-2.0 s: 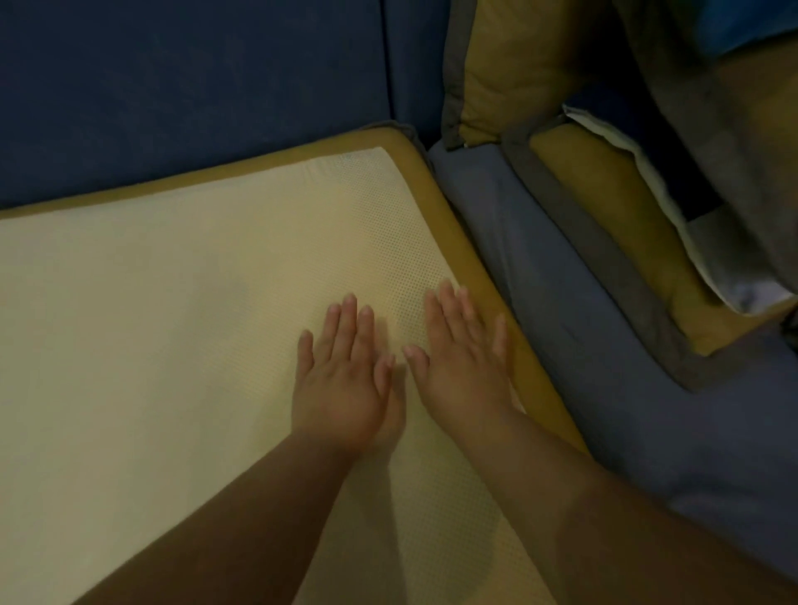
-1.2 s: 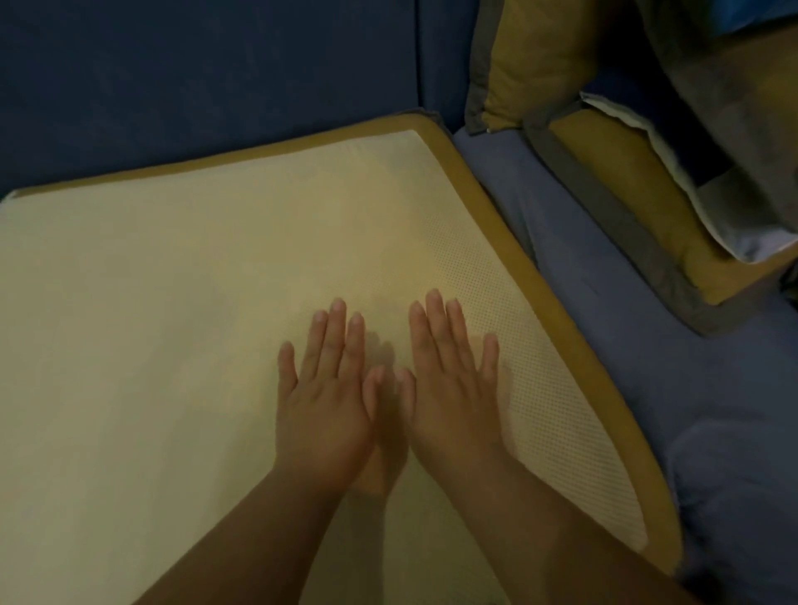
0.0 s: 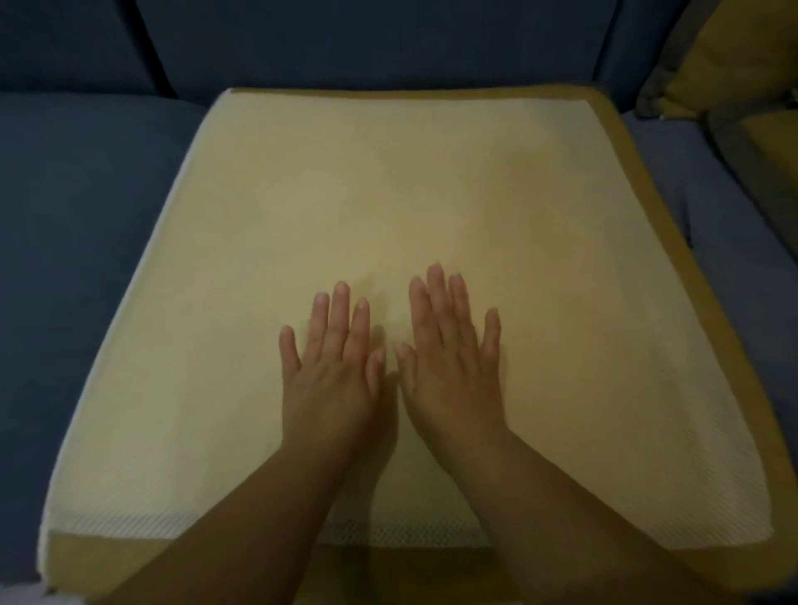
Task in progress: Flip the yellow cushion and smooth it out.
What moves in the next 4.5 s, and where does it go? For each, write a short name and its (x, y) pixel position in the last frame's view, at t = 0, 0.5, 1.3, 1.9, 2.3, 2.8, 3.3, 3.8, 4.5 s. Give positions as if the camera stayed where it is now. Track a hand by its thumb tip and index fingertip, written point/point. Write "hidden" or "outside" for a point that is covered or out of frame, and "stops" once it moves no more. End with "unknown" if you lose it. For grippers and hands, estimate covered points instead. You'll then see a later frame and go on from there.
left hand: (377, 353)/(360, 304) (278, 385)/(264, 334) (173, 426)/(157, 376) (325, 428)/(312, 378) (422, 425)/(406, 375) (498, 452)/(479, 396) (631, 475)/(608, 409) (654, 459)/(630, 394) (467, 530)/(448, 461)
right hand: (402, 344)/(420, 284) (297, 390)/(308, 333) (192, 424)/(214, 365) (346, 432)/(356, 367) (447, 434)/(453, 369) (534, 455)/(535, 387) (663, 476)/(673, 428) (665, 455)/(680, 399) (509, 543)/(516, 468)

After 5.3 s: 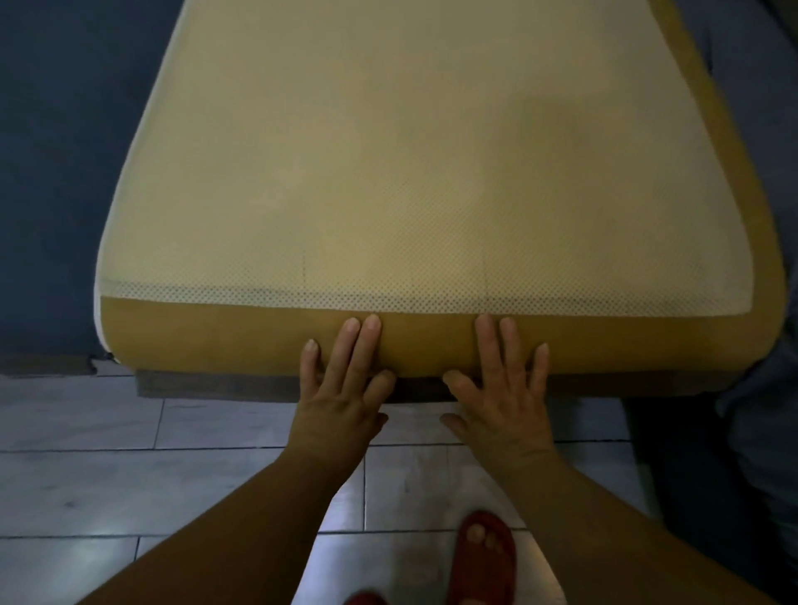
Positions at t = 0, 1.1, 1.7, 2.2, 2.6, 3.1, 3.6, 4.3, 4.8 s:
yellow seat cushion with white mesh underside: (424, 112) (433, 68) hidden hidden hidden hidden hidden hidden hidden
left hand: (376, 417)/(380, 376) (363, 378)/(363, 381) unknown
right hand: (452, 414)/(454, 374) (488, 396)/(488, 382) unknown

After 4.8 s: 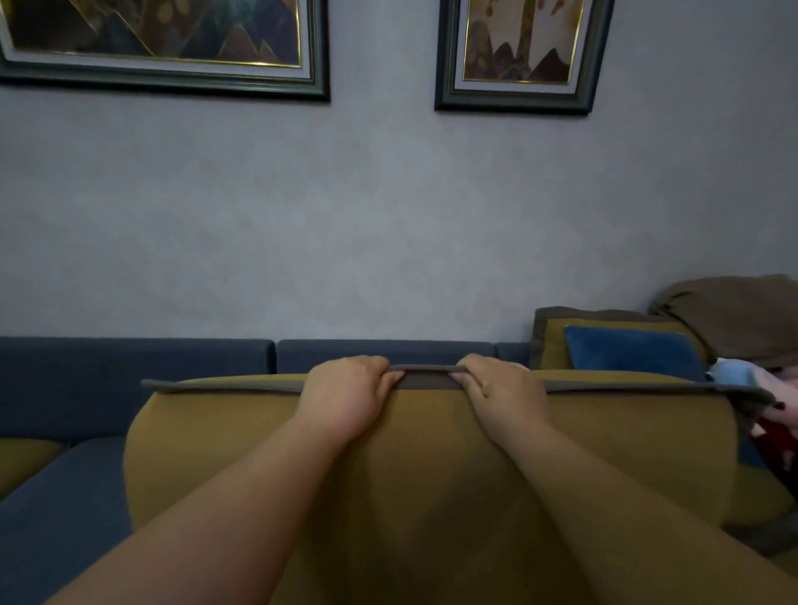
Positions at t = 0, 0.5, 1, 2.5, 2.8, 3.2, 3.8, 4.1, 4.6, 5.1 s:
yellow seat cushion with white mesh underside: (424, 530) (421, 443) (412, 417) (398, 493) (396, 499) (400, 519) (396, 547) stops
left hand: (399, 366)/(376, 383) (391, 329)/(382, 335) (388, 326)/(384, 328) (384, 399)/(380, 399) (384, 404)/(380, 403) (388, 426)/(383, 422) (391, 452)/(384, 446) (391, 452)/(385, 444) (391, 466)/(388, 459) (384, 435)/(375, 425)
right hand: (455, 368)/(457, 376) (425, 326)/(424, 326) (410, 329)/(415, 328) (398, 399)/(404, 400) (398, 404)/(404, 404) (401, 426)/(407, 422) (399, 446)/(405, 436) (399, 447)/(405, 438) (402, 467)/(405, 459) (400, 429)/(400, 415)

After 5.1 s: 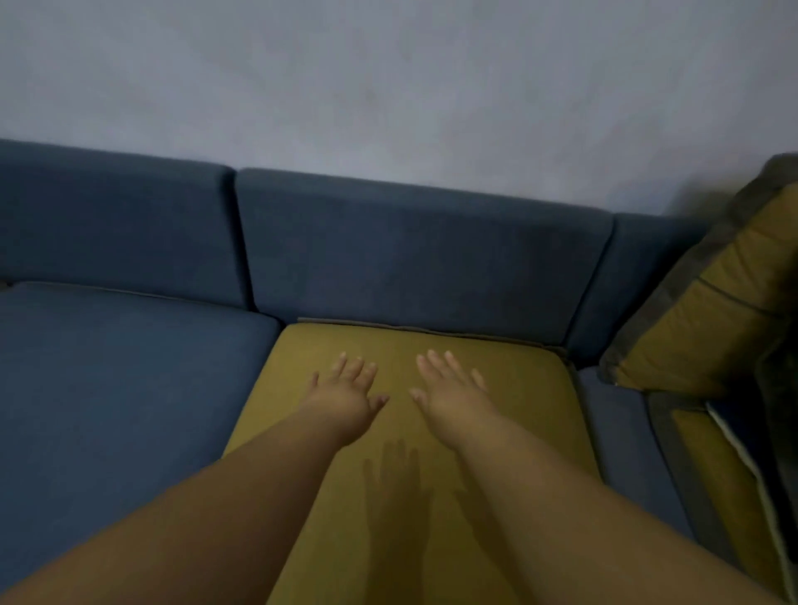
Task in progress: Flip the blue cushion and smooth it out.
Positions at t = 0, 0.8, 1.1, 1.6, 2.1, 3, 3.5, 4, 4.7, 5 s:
left hand: (384, 390)/(372, 358) outside unknown
right hand: (414, 384)/(421, 350) outside unknown

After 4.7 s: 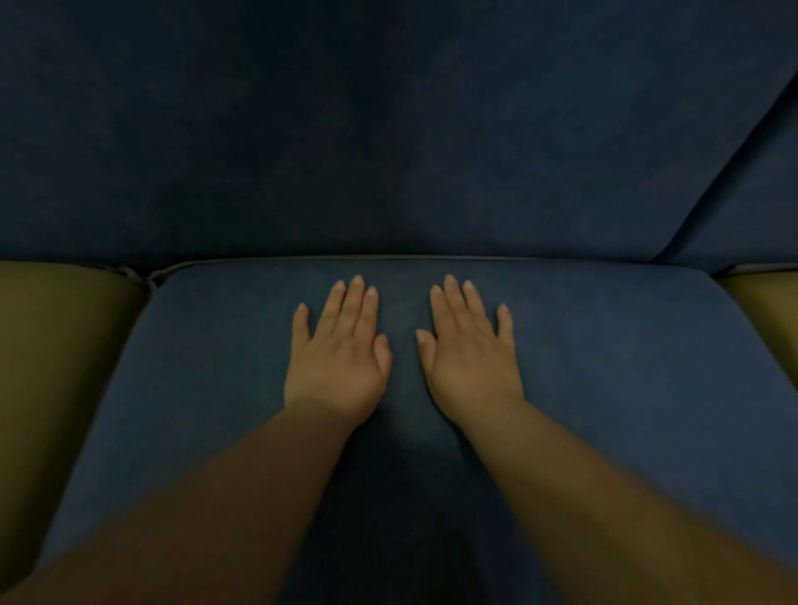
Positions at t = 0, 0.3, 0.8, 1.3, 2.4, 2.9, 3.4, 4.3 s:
left hand: (380, 330)/(368, 283) (464, 325)/(446, 269) (471, 327)/(459, 272) (611, 328)/(597, 275) (731, 442)/(721, 368) (598, 508)/(570, 428) (470, 530)/(450, 446) (118, 599)/(105, 494)
right hand: (426, 326)/(443, 281) (496, 313)/(516, 262) (510, 328)/(529, 278) (647, 329)/(676, 281) (782, 441)/outside (621, 512)/(624, 450) (507, 543)/(520, 475) (180, 594)/(222, 492)

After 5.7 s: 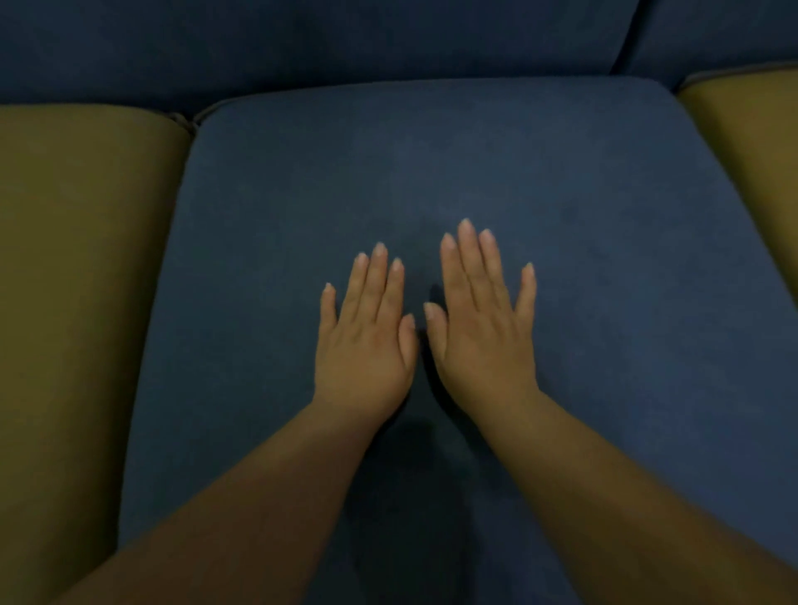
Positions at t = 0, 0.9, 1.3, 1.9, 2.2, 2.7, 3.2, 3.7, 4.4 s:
left hand: (403, 322)/(393, 269) (545, 328)/(524, 279) (678, 354)/(653, 299) (758, 447)/(727, 382) (781, 477)/(733, 393) (609, 509)/(574, 435) (476, 531)/(447, 454) (304, 565)/(277, 492) outside/(145, 549)
right hand: (433, 311)/(449, 253) (576, 327)/(594, 274) (695, 348)/(720, 298) (789, 441)/outside (768, 441)/(792, 393) (652, 505)/(665, 439) (508, 532)/(525, 453) (363, 552)/(368, 477) outside/(209, 552)

